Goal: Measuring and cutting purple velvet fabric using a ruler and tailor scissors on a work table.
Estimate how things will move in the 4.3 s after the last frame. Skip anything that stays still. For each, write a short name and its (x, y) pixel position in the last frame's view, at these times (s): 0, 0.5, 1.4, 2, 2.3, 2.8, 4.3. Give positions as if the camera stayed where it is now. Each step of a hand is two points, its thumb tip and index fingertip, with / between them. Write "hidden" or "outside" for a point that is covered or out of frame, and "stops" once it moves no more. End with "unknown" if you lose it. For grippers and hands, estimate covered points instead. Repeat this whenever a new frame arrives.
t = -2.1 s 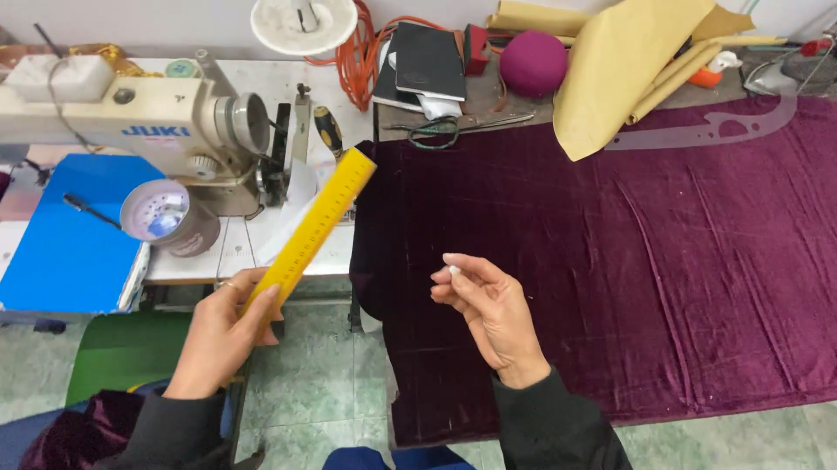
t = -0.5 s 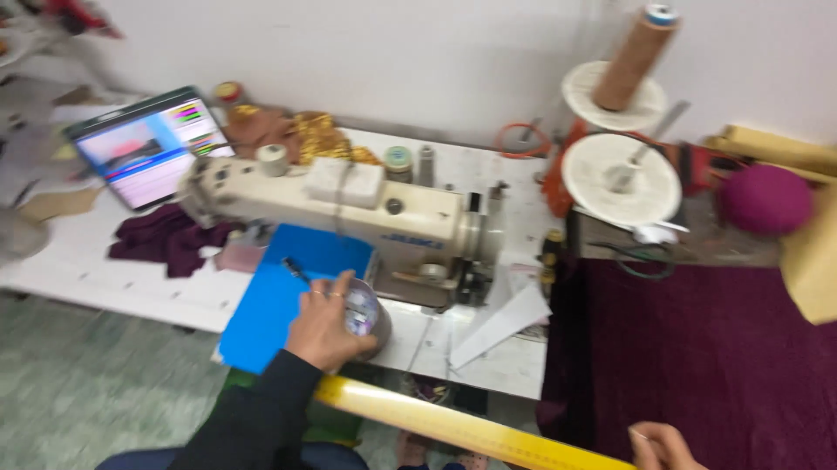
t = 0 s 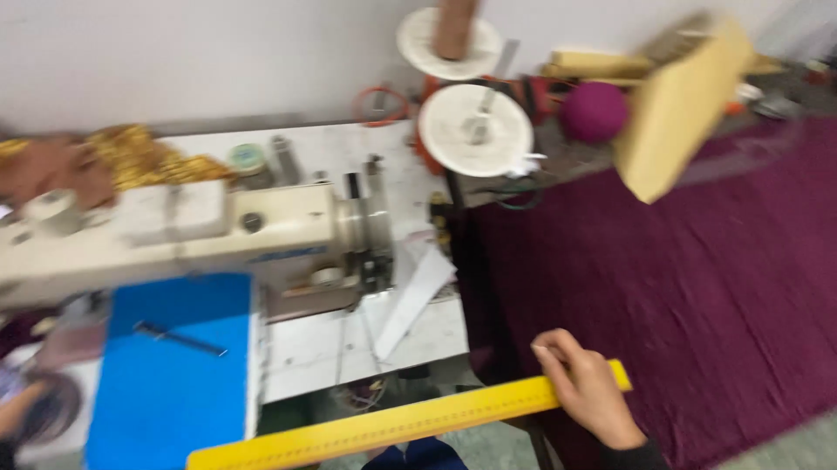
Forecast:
long yellow ruler: (412, 420) (471, 357) (414, 286) (395, 256) (403, 281) (502, 271) (682, 310)
right hand: (539, 351)/(538, 348) (621, 331)/(618, 334) (586, 237)/(581, 235) (570, 217)/(564, 211) (533, 218)/(529, 218) (554, 215)/(553, 217) (778, 350)/(771, 355)

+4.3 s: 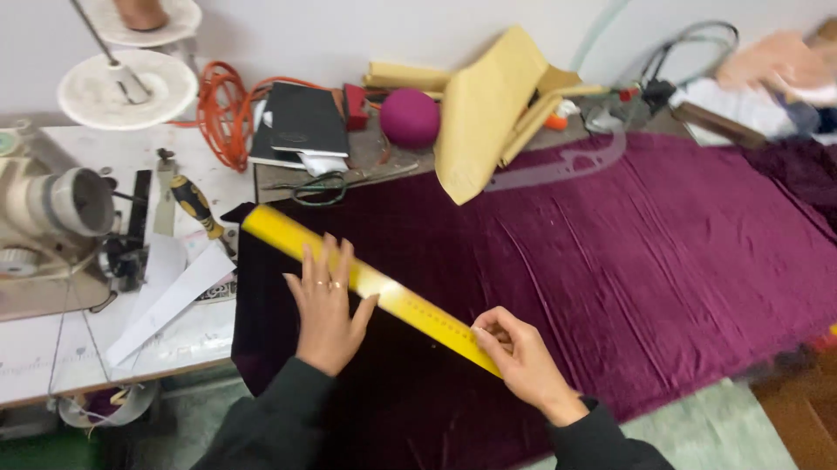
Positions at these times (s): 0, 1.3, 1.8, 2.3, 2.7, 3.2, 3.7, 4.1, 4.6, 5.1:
long yellow ruler: (382, 291) (284, 327) (291, 311) (321, 300) (314, 303) (314, 302) (314, 310) (314, 316) (312, 316) (300, 227)
left hand: (375, 297)/(347, 250) (309, 377)/(272, 389) (317, 356)/(281, 357) (345, 340)/(310, 338) (340, 337)/(307, 334) (339, 337)/(307, 333) (336, 335)/(303, 331) (331, 334)/(303, 328) (328, 335)/(302, 329) (316, 263)/(310, 244)
right hand: (473, 331)/(472, 338) (362, 176)/(362, 165) (359, 169)/(361, 153) (331, 151)/(320, 148) (303, 196)/(299, 195) (306, 205)/(299, 203) stops

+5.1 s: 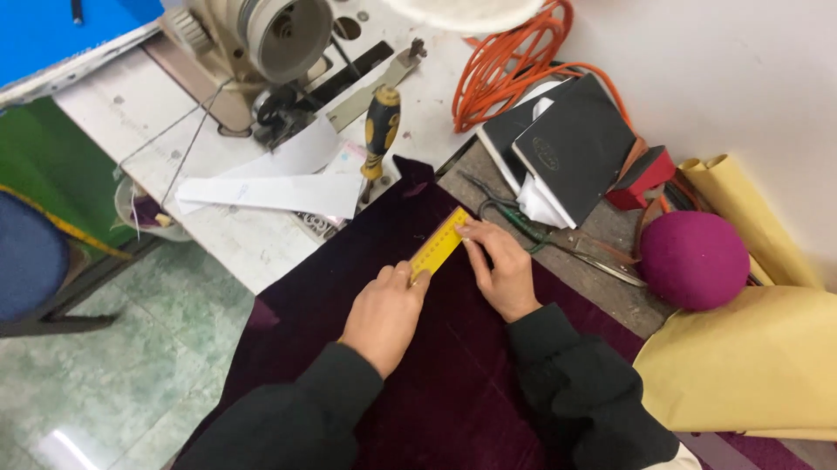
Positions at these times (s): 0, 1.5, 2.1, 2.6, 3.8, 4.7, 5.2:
long yellow ruler: (432, 253) (444, 243) (441, 246) (376, 319) outside (295, 343) (362, 316)
small white tailor's chalk: hidden (469, 236) (443, 270) (460, 393) outside (499, 349) (471, 257)
left hand: (404, 301)/(422, 277) (411, 274)/(441, 240) (412, 275)/(439, 242) (337, 383)/(333, 341) outside/(96, 468) (248, 396)/(262, 347) (322, 354)/(337, 309)
right hand: (464, 240)/(460, 231) (474, 239)/(469, 244) (446, 270)/(443, 277) (465, 393)/(459, 397) outside (494, 357)/(501, 336) (472, 259)/(474, 265)

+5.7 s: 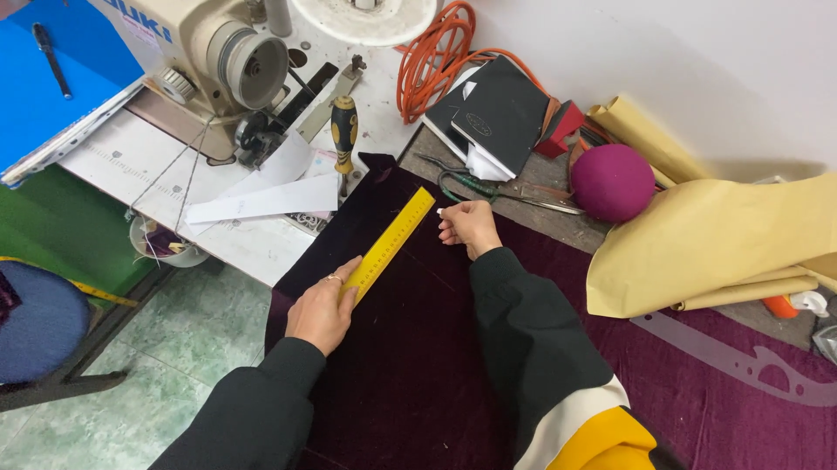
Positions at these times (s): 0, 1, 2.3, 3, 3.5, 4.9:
long yellow ruler: (373, 264) (376, 262) (376, 256) (326, 281) (334, 314) (296, 323)
small white tailor's chalk: (439, 211) (443, 207) (422, 222) (397, 283) (413, 252) (336, 359)
left hand: (352, 292)/(355, 261) (355, 286)/(358, 256) (355, 282)/(357, 257) (306, 315)/(309, 280) (316, 346)/(313, 336) (277, 355)/(279, 325)
right hand: (442, 214)/(442, 218) (447, 210)/(445, 214) (428, 223)/(427, 223) (401, 285)/(401, 288) (417, 255)/(417, 259) (347, 353)/(346, 363)

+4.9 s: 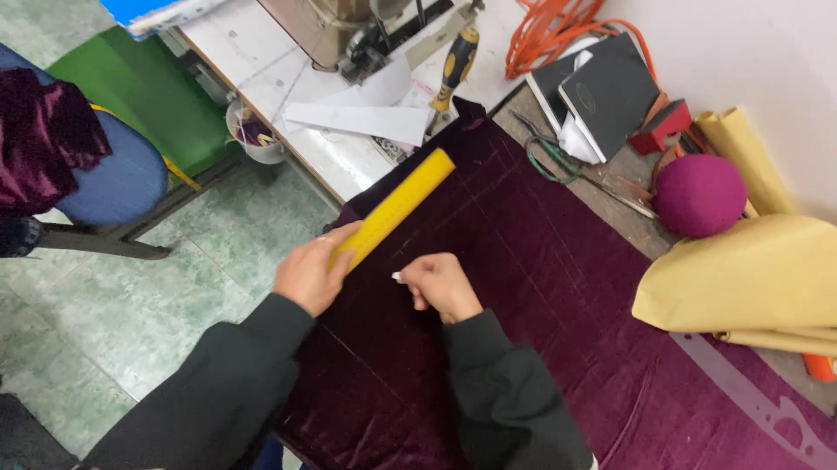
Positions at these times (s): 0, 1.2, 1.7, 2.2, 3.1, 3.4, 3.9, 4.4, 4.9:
long yellow ruler: (371, 231) (366, 265) (336, 275) (324, 302) (328, 299) (324, 304) (283, 341) stops
small white tailor's chalk: (396, 275) (438, 230) (362, 306) (418, 249) (403, 257) (319, 343) (393, 277) (383, 276) (371, 283)
left hand: (350, 253)/(354, 229) (346, 284)/(349, 269) (315, 296)/(323, 270) (307, 326)/(290, 340) (304, 322)/(314, 296) (297, 322)/(306, 298) (263, 355)/(275, 335) (272, 354)/(269, 356) (273, 352)/(262, 364)
right hand: (407, 273)/(405, 281) (441, 232)/(440, 236) (369, 304)/(370, 310) (425, 252)/(422, 257) (405, 260)/(404, 266) (328, 340)/(329, 345) (399, 279)/(396, 288) (388, 277)/(387, 285) (374, 286)/(376, 293)

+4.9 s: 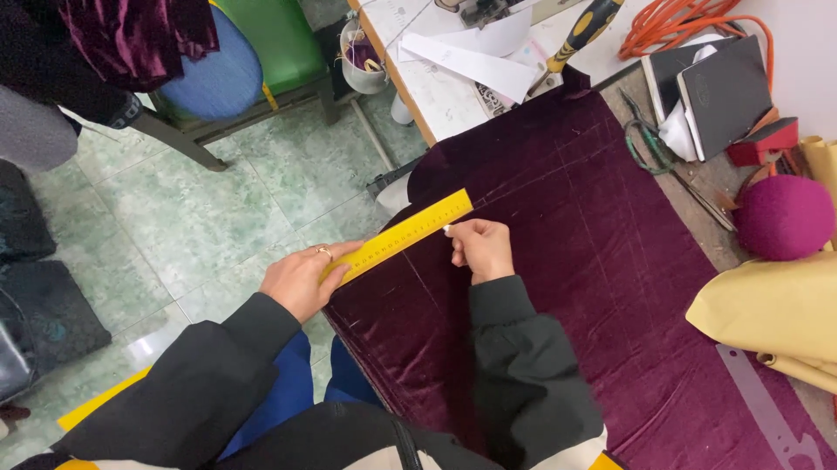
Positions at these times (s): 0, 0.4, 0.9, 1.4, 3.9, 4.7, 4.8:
long yellow ruler: (362, 260) (352, 266) (322, 286) (315, 291) (393, 351) (551, 159) (558, 149)
small white tailor's chalk: (447, 228) (437, 239) (424, 253) (415, 252) (465, 354) (693, 224) (686, 201)
left hand: (356, 266)/(340, 276) (330, 273)/(344, 250) (297, 303)/(300, 287) (298, 304)/(303, 289) (358, 310)/(384, 290) (527, 172)/(540, 145) (537, 164)/(550, 137)
right hand: (449, 233)/(451, 240) (322, 336)/(327, 347) (432, 259)/(424, 260) (418, 254)/(416, 261) (469, 358)/(462, 346) (693, 222)/(693, 213) (689, 203)/(688, 196)

